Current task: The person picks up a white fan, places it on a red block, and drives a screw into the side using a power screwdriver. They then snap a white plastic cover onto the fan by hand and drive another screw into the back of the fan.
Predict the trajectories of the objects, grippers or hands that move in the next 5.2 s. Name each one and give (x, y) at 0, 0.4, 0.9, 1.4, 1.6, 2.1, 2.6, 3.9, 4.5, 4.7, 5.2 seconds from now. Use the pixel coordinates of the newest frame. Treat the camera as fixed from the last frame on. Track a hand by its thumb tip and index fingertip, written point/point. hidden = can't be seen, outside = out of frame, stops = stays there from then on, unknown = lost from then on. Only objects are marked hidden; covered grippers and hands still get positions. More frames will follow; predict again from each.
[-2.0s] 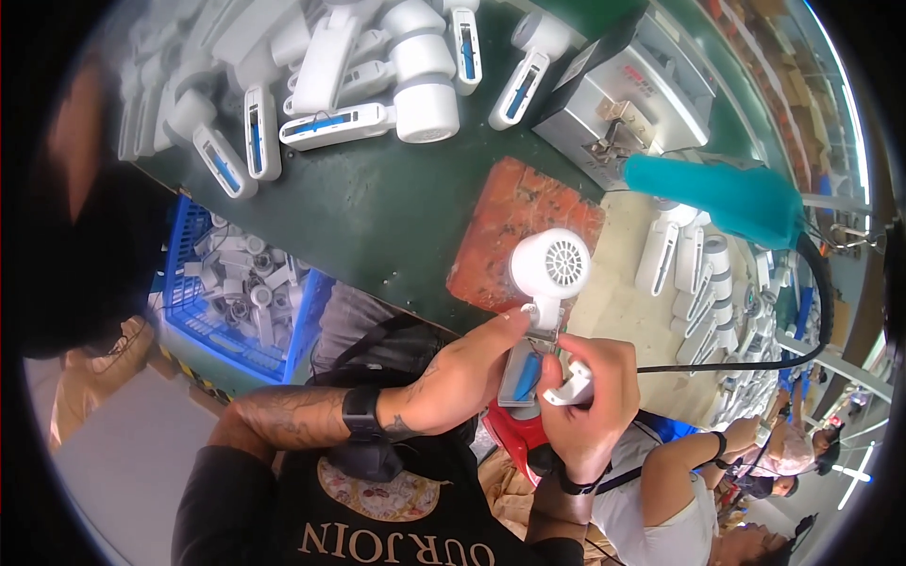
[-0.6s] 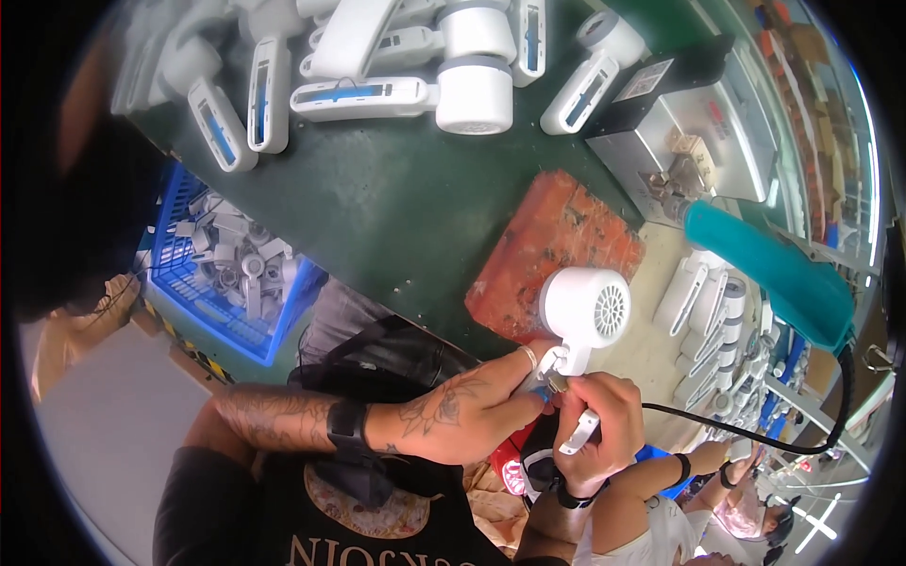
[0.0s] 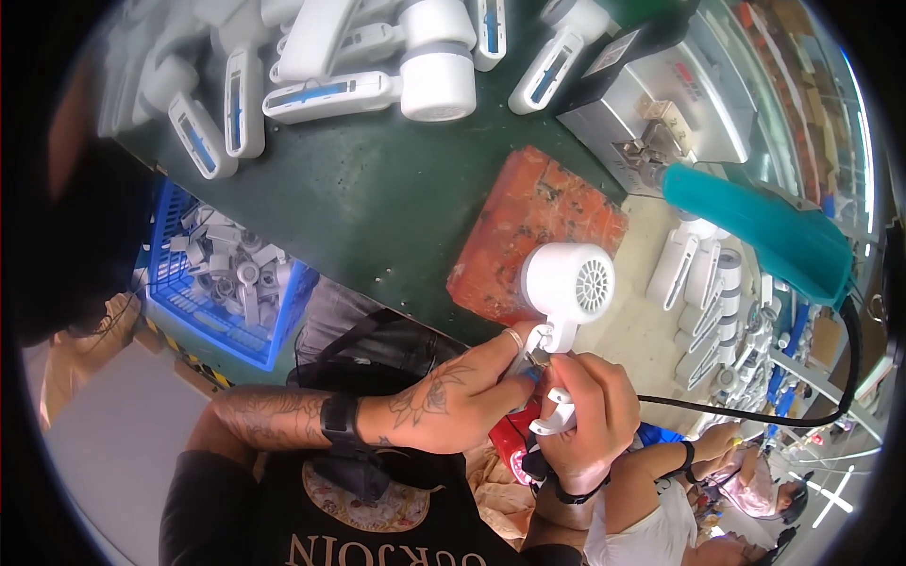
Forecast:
white handheld fan: (558, 314) (556, 315) (544, 316) (532, 313) (548, 329) (555, 334) (544, 327) (514, 290) (518, 289) (516, 293) (523, 300)
white plastic cover: (556, 415) (557, 412) (575, 402) (593, 310) (618, 332) (627, 345) (611, 336) (525, 420) (538, 421) (534, 422) (590, 410)
left hand: (516, 388)/(550, 342) (520, 387)/(552, 339) (525, 376)/(550, 346) (519, 358)/(541, 356) (524, 373)/(548, 375) (520, 382)/(546, 383) (521, 368)/(540, 367) (506, 329)/(537, 301) (515, 330)/(540, 302) (516, 339)/(540, 304) (522, 329)/(547, 316)
right hand: (555, 373)/(562, 360) (553, 372)/(563, 358) (548, 370)/(568, 361) (531, 314)/(570, 250) (540, 339)/(594, 254) (541, 370)/(621, 264) (535, 347)/(595, 261) (507, 379)/(539, 343) (511, 384)/(541, 347) (516, 382)/(540, 348) (542, 422)/(589, 345)

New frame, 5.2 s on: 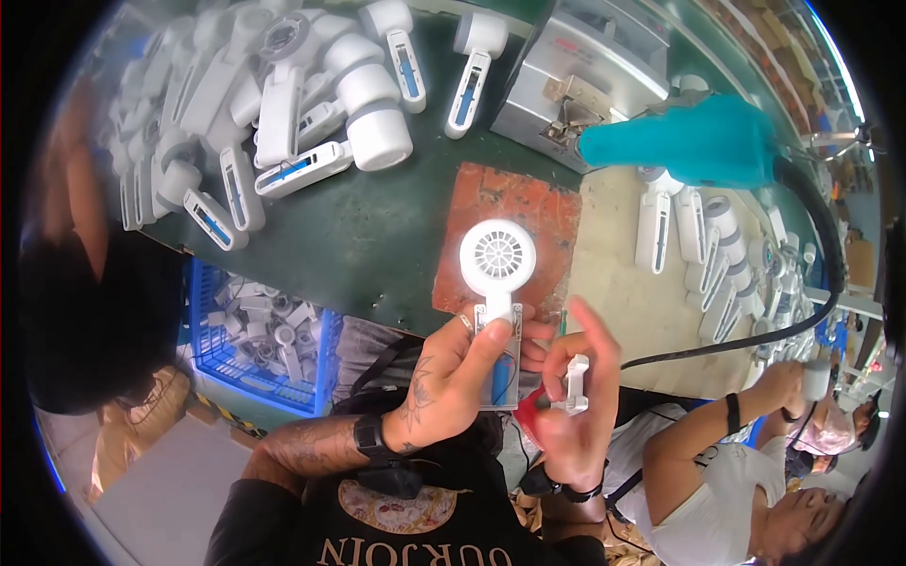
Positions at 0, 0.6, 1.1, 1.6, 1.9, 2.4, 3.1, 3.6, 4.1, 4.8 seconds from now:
white handheld fan: (497, 297) (500, 290) (488, 292) (495, 287) (494, 285) (503, 289) (464, 285) (455, 265) (499, 230) (563, 248)
white plastic cover: (575, 383) (541, 376) (554, 380) (582, 387) (536, 354) (512, 343) (463, 352) (454, 327) hidden hidden
teal power screwdriver: (682, 143) (682, 143) (682, 143) (682, 143) (682, 143) (682, 143) (682, 143) (682, 143) (682, 143) (750, 282)
left hand: (498, 322)/(528, 308) (503, 319)/(526, 300) (497, 330)/(517, 300) (496, 310)/(529, 295) (476, 305)/(523, 294) (458, 304)/(524, 295) (471, 325)/(512, 287) (433, 275)/(478, 251) (488, 288)/(481, 251) (508, 275)/(529, 242)
right hand: (526, 402)/(563, 322) (516, 384)/(553, 330) (555, 390)/(545, 341) (597, 393)/(571, 322) (520, 359)/(569, 308) (490, 343)/(539, 311) (480, 399)/(551, 350) (474, 371)/(478, 365) (602, 330)/(656, 284) (771, 296)/(762, 223)

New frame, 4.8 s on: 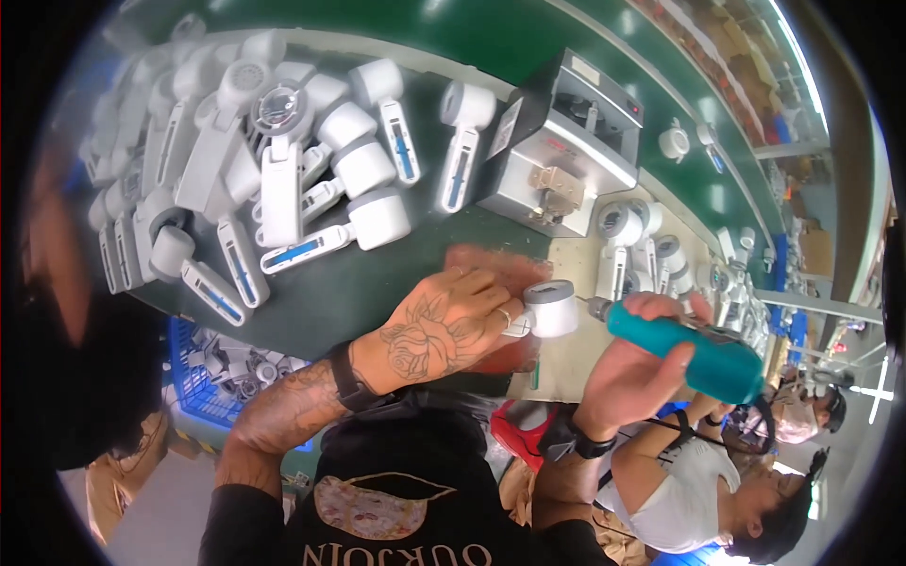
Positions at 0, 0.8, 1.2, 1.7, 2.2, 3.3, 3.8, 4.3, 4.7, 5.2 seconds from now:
white handheld fan: (538, 313) (556, 308) (555, 309) (560, 305) (551, 299) (554, 304) (559, 302) (555, 301) (553, 298) (549, 296)
teal power screwdriver: (684, 348) (664, 362) (662, 352) (673, 362) (682, 206) (662, 288) (689, 264) (675, 243) (668, 328) (657, 320)
left hand: (494, 336)/(510, 310) (523, 333)/(537, 299) (526, 333)/(542, 293) (532, 331)/(541, 300) (527, 316)/(549, 275) (530, 311)/(544, 278) stops
right hand: (698, 360)/(700, 297) (683, 387)/(633, 307) (672, 375)/(628, 297) (694, 388)/(642, 311) (678, 180)/(635, 165) (653, 279)/(621, 259) (685, 234)/(643, 210) (656, 218)/(619, 211) (663, 325)/(630, 283) (639, 311)/(614, 292)

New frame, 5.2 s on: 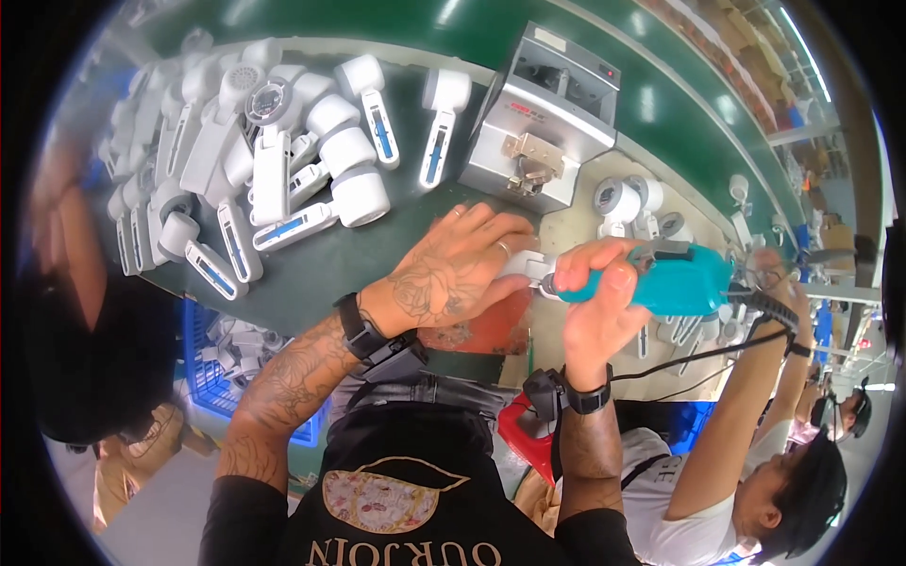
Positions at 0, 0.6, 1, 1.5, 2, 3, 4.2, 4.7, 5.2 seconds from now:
white handheld fan: (535, 269) (509, 264) hidden hidden hidden hidden hidden hidden hidden
teal power screwdriver: (647, 280) (657, 418) (636, 393) (615, 411) (631, 405) (703, 229) (650, 240) (615, 217) (643, 172)
white handheld fan: (614, 207) (614, 207) (614, 207) (614, 207) (623, 228) (549, 283) (536, 276) (515, 268) (521, 272)
left hand: (514, 284)/(526, 249) (466, 293)/(475, 258) (111, 213)/(109, 209) (569, 261)/(590, 212) (601, 269)/(620, 244) (526, 287)/(527, 260) (522, 292)/(534, 252) (514, 285)/(523, 248) (512, 288)/(525, 250)
right hand: (619, 264)/(597, 253) (650, 431)/(627, 365) (622, 410)/(605, 365) (585, 434)/(580, 360) (597, 413)/(597, 355) (694, 215)/(644, 168) (621, 227)/(596, 208) (578, 206)/(570, 208) (608, 156)/(589, 146)

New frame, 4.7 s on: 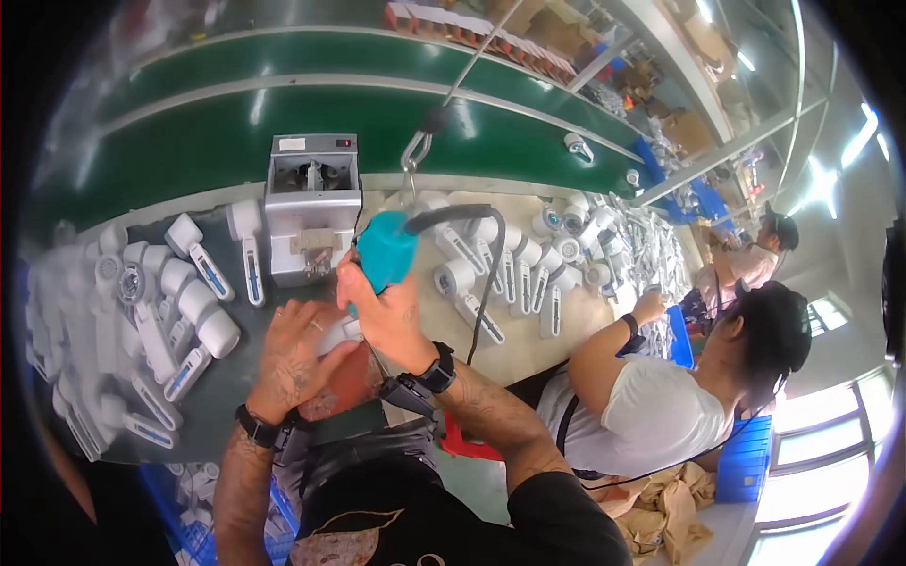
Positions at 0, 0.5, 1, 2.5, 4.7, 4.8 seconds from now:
teal power screwdriver: (381, 258) (366, 219) (359, 202) (404, 191) (455, 379) (458, 378)
white handheld fan: (341, 334) (346, 336) (347, 333) (364, 329) (66, 412) (62, 410)
left hand: (348, 347)/(338, 316) (348, 350)/(341, 317) (349, 350)/(342, 315) (355, 349)/(348, 313) (75, 404)/(67, 398) (62, 406)/(55, 402)
right hand: (344, 268)/(346, 270) (328, 227)/(321, 225) (319, 214)/(312, 212) (338, 193)/(331, 192) (509, 363)/(457, 339) (508, 361)/(456, 339)

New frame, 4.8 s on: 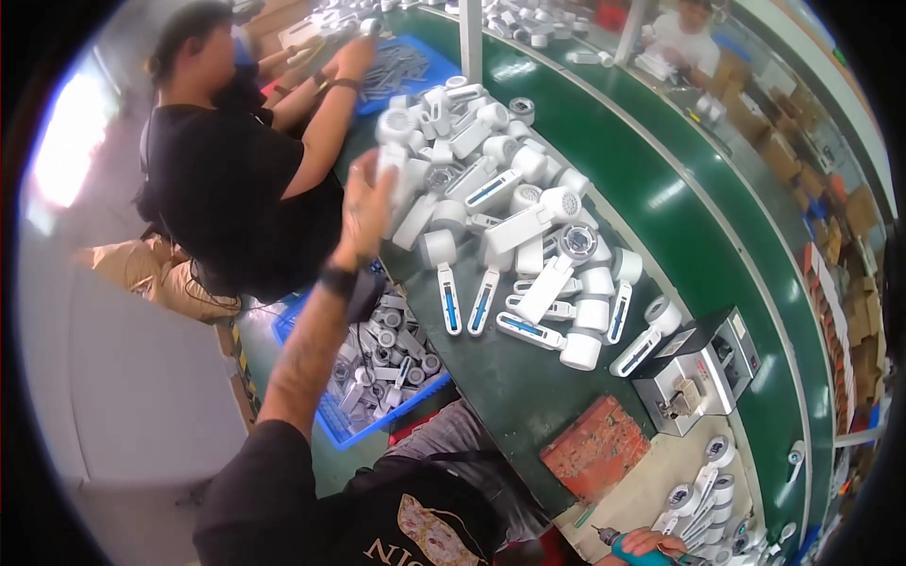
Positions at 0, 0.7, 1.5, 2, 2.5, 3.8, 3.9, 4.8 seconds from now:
teal power screwdriver: (644, 552) outside (685, 551) (756, 415) (736, 470) (744, 415) (739, 411) (702, 496)
white handheld fan: (675, 509) (675, 509) (638, 474) (634, 460) (641, 469) (629, 460) (630, 457) (638, 462)
left hand: (395, 169)/(387, 155) (655, 531)/(680, 513) (622, 463)/(645, 453) (614, 466)/(643, 450) (619, 469)/(647, 447) (613, 467)/(643, 451) (613, 464)/(642, 450) (619, 461)/(643, 447)
right hand: outside/(670, 533) outside/(646, 565) (679, 554)/(676, 515) (750, 393)/(738, 381) (728, 451)/(716, 432) (735, 391)/(723, 384) (730, 395)/(718, 390) (692, 482)/(682, 472)

